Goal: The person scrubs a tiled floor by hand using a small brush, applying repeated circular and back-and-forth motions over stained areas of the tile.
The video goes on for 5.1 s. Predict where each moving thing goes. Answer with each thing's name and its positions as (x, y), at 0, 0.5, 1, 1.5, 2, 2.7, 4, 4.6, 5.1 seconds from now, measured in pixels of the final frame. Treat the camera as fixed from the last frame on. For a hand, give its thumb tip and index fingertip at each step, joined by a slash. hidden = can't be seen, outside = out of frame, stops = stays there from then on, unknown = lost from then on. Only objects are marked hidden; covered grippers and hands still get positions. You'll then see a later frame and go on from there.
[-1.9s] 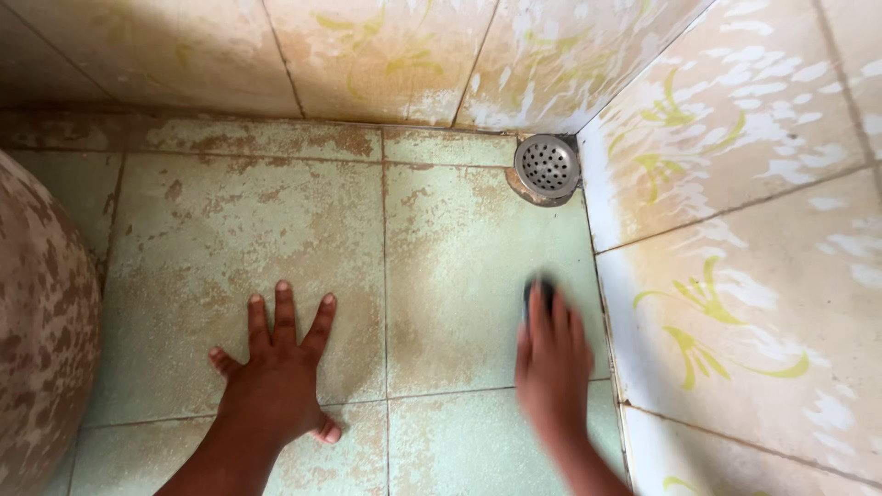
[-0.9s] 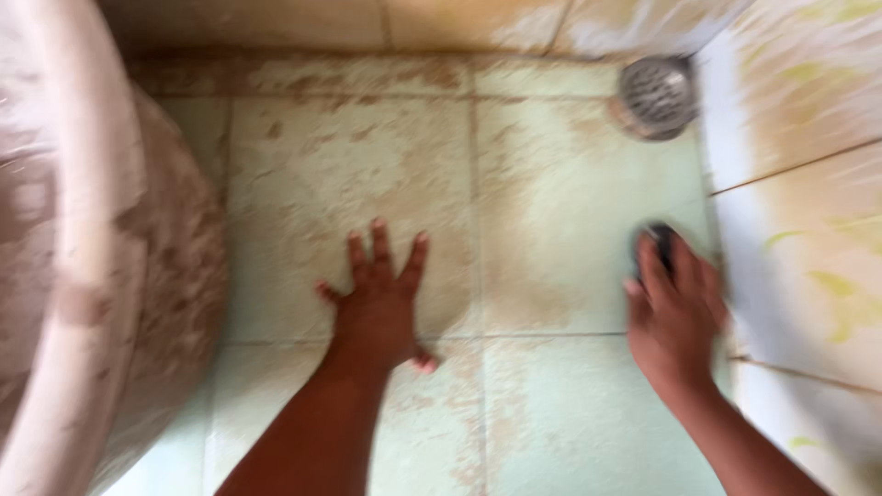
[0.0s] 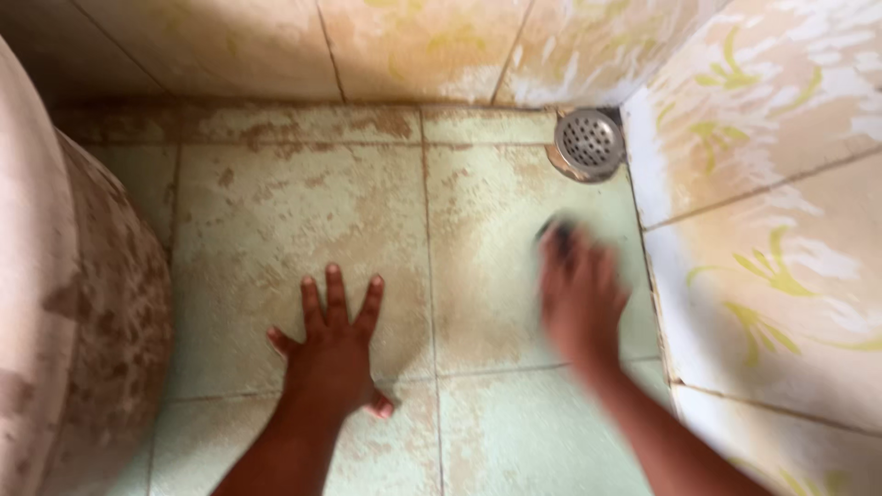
small black scrub brush: (558, 241) (526, 251) (478, 392) outside outside outside outside outside outside
left hand: (393, 415)/(378, 274) (400, 409)/(378, 275) (401, 416)/(380, 275) (410, 420)/(401, 292) (461, 440)/(466, 333) (483, 480)/(531, 405) outside outside outside
right hand: (543, 281)/(549, 232) (521, 285)/(518, 251) (544, 436)/(516, 358) outside outside outside outside outside outside

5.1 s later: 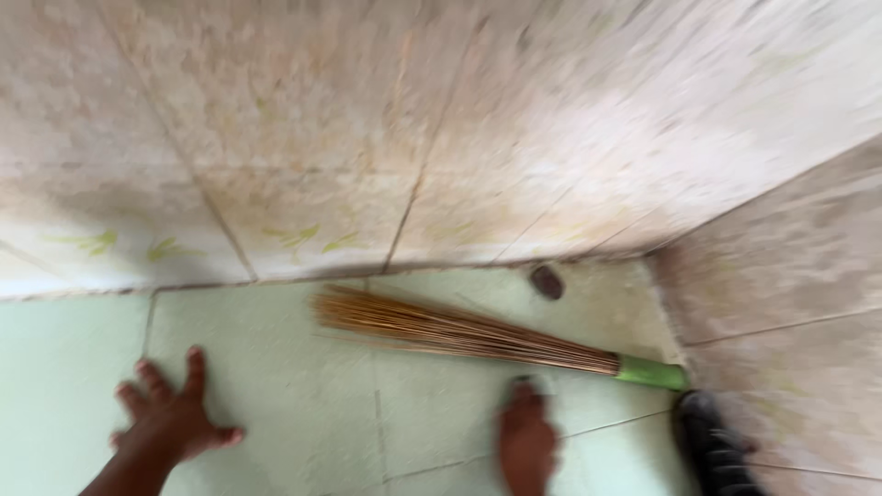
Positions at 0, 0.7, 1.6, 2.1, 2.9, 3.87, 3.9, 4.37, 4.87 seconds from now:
small black scrub brush: (525, 395) (551, 334) (469, 400) (626, 351) (627, 342) (586, 365) (622, 360) (517, 403) (531, 377)
stick broom with green handle: (503, 342) (520, 308) (493, 309) stops
left hand: (249, 433)/(198, 348) (267, 419)/(242, 334) (310, 438)/(288, 346) (333, 389)/(337, 358) (354, 372)/(353, 342) (405, 408)/(370, 339) (408, 418)/(370, 344) (420, 426)/(381, 346) (421, 411)/(383, 332)
right hand: (507, 404)/(524, 374) (528, 353)/(542, 318) (515, 409)/(519, 382) (620, 377)/(623, 347) (610, 374)/(603, 349) (587, 399)/(585, 372) (611, 386)/(613, 358) (534, 422)/(524, 398) (542, 401)/(535, 384)

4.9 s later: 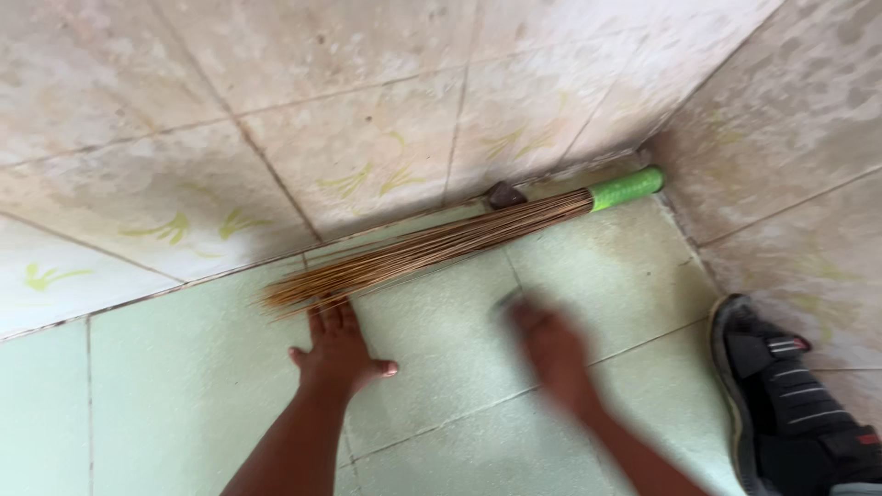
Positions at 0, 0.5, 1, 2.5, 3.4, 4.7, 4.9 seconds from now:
small black scrub brush: (517, 311) (492, 331) (440, 368) (316, 370) (206, 486) (358, 299) (203, 451)
left hand: (394, 375)/(338, 299) (399, 375)/(342, 299) (405, 371)/(350, 292) outside/(82, 456) outside/(74, 463) stops
right hand: (532, 336)/(523, 319) (513, 361)/(499, 332) (474, 382)/(456, 358) (344, 404)/(311, 355) (256, 480)/(201, 464) (344, 345)/(335, 301) (249, 489)/(206, 452)

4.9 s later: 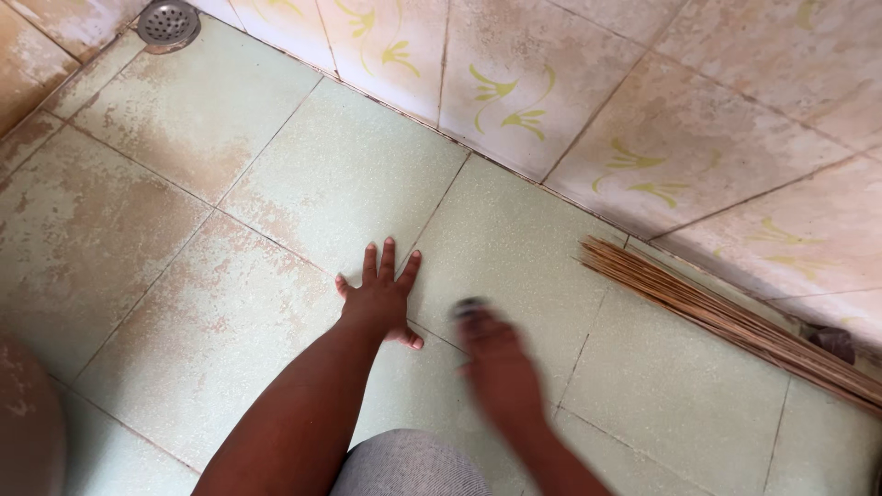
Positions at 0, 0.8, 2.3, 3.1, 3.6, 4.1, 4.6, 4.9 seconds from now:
small black scrub brush: (473, 318) (499, 343) (313, 276) (241, 323) outside outside outside outside
left hand: (415, 356)/(418, 255) (405, 348)/(401, 254) (295, 437)/(206, 392) outside outside outside outside outside
right hand: (479, 370)/(475, 322) (495, 388)/(496, 334) (337, 314)/(295, 286) (280, 343)/(232, 339) outside outside outside outside

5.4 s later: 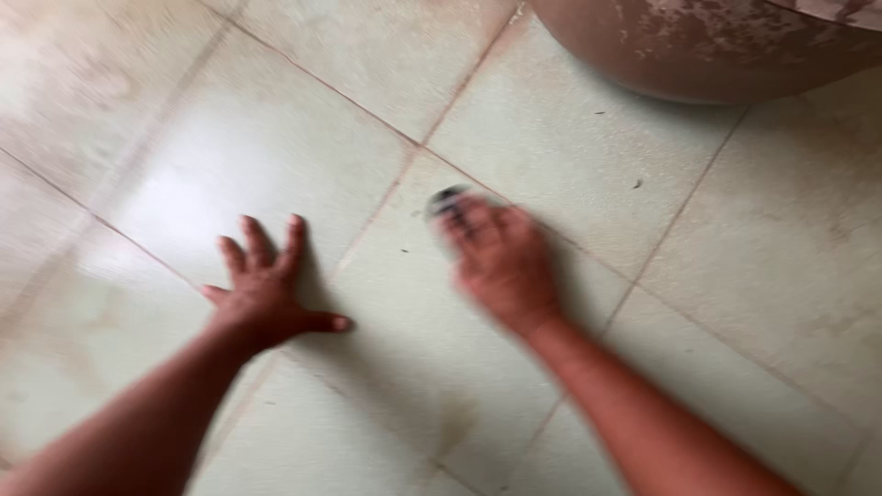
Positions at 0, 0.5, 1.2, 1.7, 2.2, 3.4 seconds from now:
small black scrub brush: (456, 214) (495, 297) (527, 320) (239, 230) (435, 194) (271, 299)
left hand: (352, 331)/(299, 217) (311, 297)/(333, 178) (294, 307)/(316, 191) (190, 307)/(162, 177) (173, 315)/(160, 184) (203, 316)/(200, 186)
right hand: (480, 255)/(456, 210) (468, 342)/(487, 291) (495, 346)/(528, 294) (256, 272)/(242, 228) (417, 233)/(423, 179) (297, 299)/(284, 271)

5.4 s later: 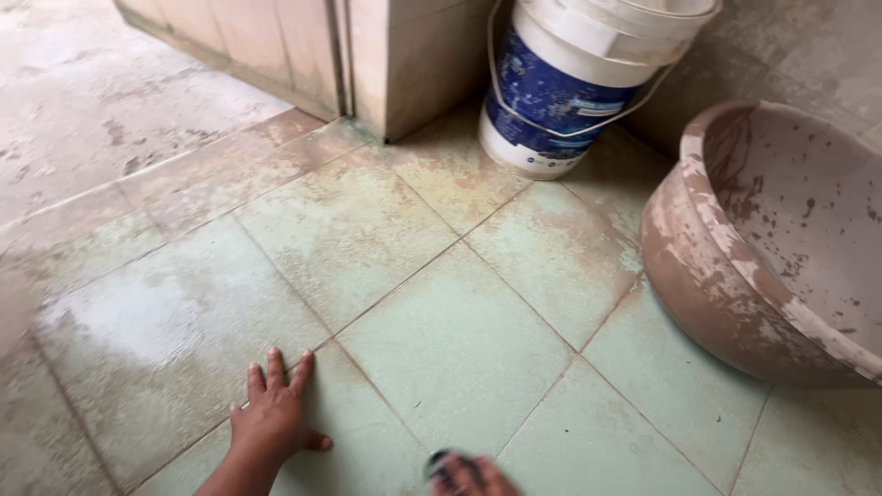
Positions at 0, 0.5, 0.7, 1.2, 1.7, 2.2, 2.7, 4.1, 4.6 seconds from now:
small black scrub brush: (451, 471) (399, 461) (546, 396) (319, 356) (302, 308) (289, 319) (279, 313) (252, 378) (253, 368)
left hand: (331, 446)/(306, 344) (325, 458)/(303, 351) (323, 460)/(309, 351) (261, 438)/(268, 336) (238, 424)/(223, 322) (222, 417)/(206, 311) (217, 421)/(205, 313) (202, 394)/(194, 285) (213, 418)/(200, 309)
right hand: (468, 464)/(461, 446) (413, 480)/(395, 433) (521, 429)/(528, 381) (332, 405)/(314, 362) (299, 365)/(288, 325) (291, 372)/(283, 331) (271, 361)/(264, 320) (258, 399)/(230, 369) (284, 365)/(254, 345)

